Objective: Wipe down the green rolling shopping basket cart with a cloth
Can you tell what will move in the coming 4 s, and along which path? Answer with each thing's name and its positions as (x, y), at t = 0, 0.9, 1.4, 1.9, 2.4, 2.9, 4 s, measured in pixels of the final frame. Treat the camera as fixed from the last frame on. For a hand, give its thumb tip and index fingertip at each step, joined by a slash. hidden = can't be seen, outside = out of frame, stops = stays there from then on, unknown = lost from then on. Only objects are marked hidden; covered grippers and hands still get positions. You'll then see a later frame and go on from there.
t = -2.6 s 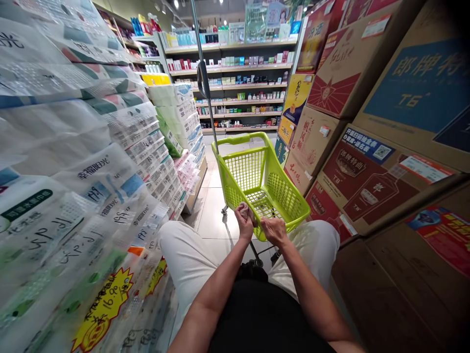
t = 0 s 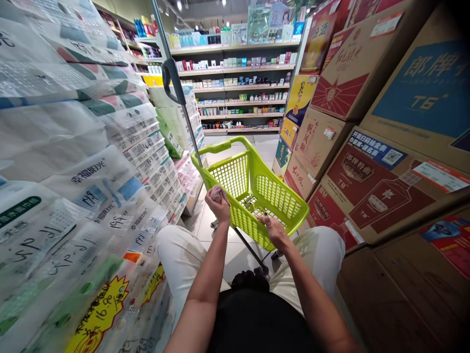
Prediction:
green rolling shopping basket cart: (253, 195) (258, 194) (258, 193) (260, 195) stops
small pinkish-gray cloth: (216, 194) (241, 203) (225, 188) (218, 177) (219, 183) (224, 190) (248, 209)
left hand: (223, 193)/(216, 190) (235, 206)/(246, 200) (220, 195)/(231, 189) (215, 180)/(223, 175) (220, 186)/(217, 179) (223, 192)/(227, 183) (249, 211)/(251, 203)
right hand: (266, 217)/(254, 218) (260, 217)/(256, 219) (256, 217)/(256, 218) (257, 215)/(254, 215) (257, 215)/(255, 215) (260, 216)/(259, 218) (282, 208)/(274, 212)

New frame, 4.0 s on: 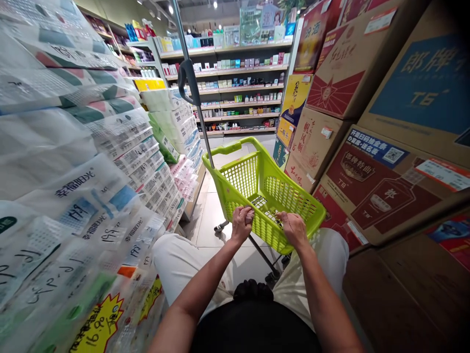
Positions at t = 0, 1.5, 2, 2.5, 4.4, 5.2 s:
green rolling shopping basket cart: (262, 197) (260, 195) (257, 193) (259, 195) (254, 199) (253, 201)
small pinkish-gray cloth: (248, 215) (247, 216) (240, 210) (240, 211) (220, 213) (197, 203)
left hand: (249, 216)/(251, 208) (253, 217)/(247, 213) (245, 211)/(240, 208) (245, 208)/(240, 206) (224, 212)/(219, 210) (203, 200)/(193, 203)
right hand: (283, 213)/(274, 217) (267, 221)/(269, 228) (271, 214)/(275, 222) (263, 212)/(271, 218) (246, 207)/(250, 211) (242, 213)/(249, 210)

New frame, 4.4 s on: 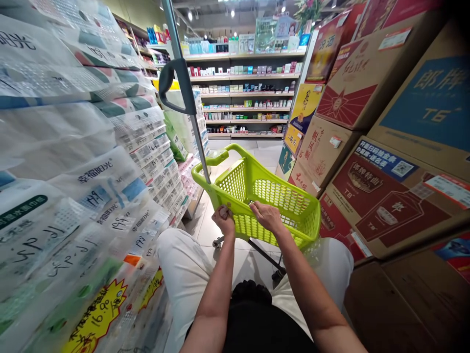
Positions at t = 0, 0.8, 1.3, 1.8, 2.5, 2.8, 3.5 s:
small pinkish-gray cloth: (224, 212) (203, 200) (202, 197) (202, 185) (202, 181) (204, 188) (210, 203)
left hand: (228, 211)/(223, 209) (209, 198)/(199, 200) (209, 195)/(196, 192) (211, 188)/(201, 183) (211, 182)/(202, 180) unknown
right hand: (251, 208)/(254, 212) (246, 213)/(253, 211) (246, 216)/(254, 213) (246, 217)/(254, 215) stops

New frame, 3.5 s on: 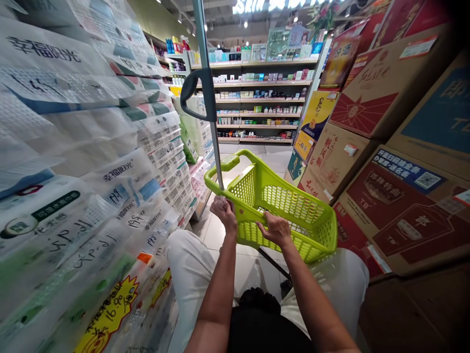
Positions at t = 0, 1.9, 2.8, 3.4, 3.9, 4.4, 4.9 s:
small pinkish-gray cloth: (220, 205) (226, 217) (227, 215) (227, 213) (249, 214) (276, 228) (271, 223)
left hand: (225, 201)/(222, 200) (233, 218)/(228, 214) unknown
right hand: (260, 221)/(264, 219) (260, 221)/(264, 219) (264, 217)/(264, 220) (285, 221)/(283, 227) (292, 222)/(289, 229) (301, 225)/(301, 239) (300, 225)/(299, 236)

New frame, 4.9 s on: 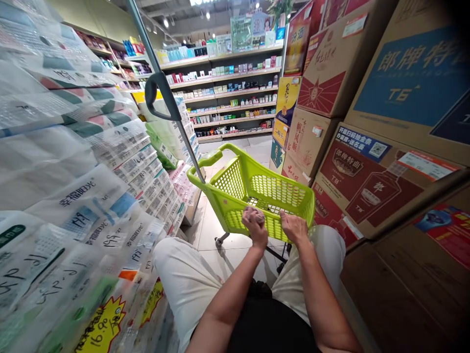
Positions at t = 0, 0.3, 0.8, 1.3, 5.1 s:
small pinkish-gray cloth: (254, 216) (232, 205) (243, 211) (277, 229) (207, 209)
left hand: (260, 219)/(257, 213) (240, 206)/(237, 202) (254, 216)/(251, 211) (281, 232)/(279, 227) (208, 206)/(207, 211)
right hand: (280, 212)/(282, 222) (284, 211)/(283, 221) (294, 209)/(285, 218) unknown

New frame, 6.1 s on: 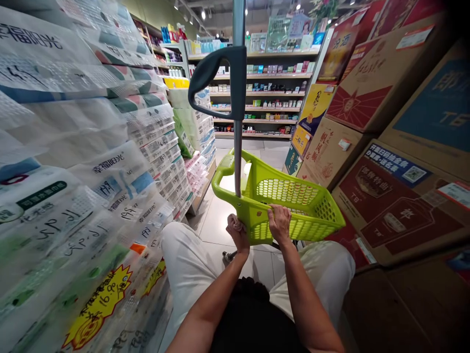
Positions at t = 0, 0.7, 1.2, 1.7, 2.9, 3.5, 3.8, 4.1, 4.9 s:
green rolling shopping basket cart: (276, 202) (277, 203) (279, 203) (281, 204) (290, 203) (291, 206) (289, 202) (286, 202) (279, 197)
small pinkish-gray cloth: (220, 200) (228, 199) (214, 181) (224, 185) (234, 191) (240, 199) (229, 191) (225, 200) (242, 193)
right hand: (270, 211)/(268, 207) (267, 212)/(265, 207) (264, 210)/(263, 209) (264, 211)/(266, 210) (275, 212)/(277, 206) (260, 209)/(256, 208) (266, 207)/(258, 207) (269, 209)/(261, 210) (284, 205)/(274, 211)

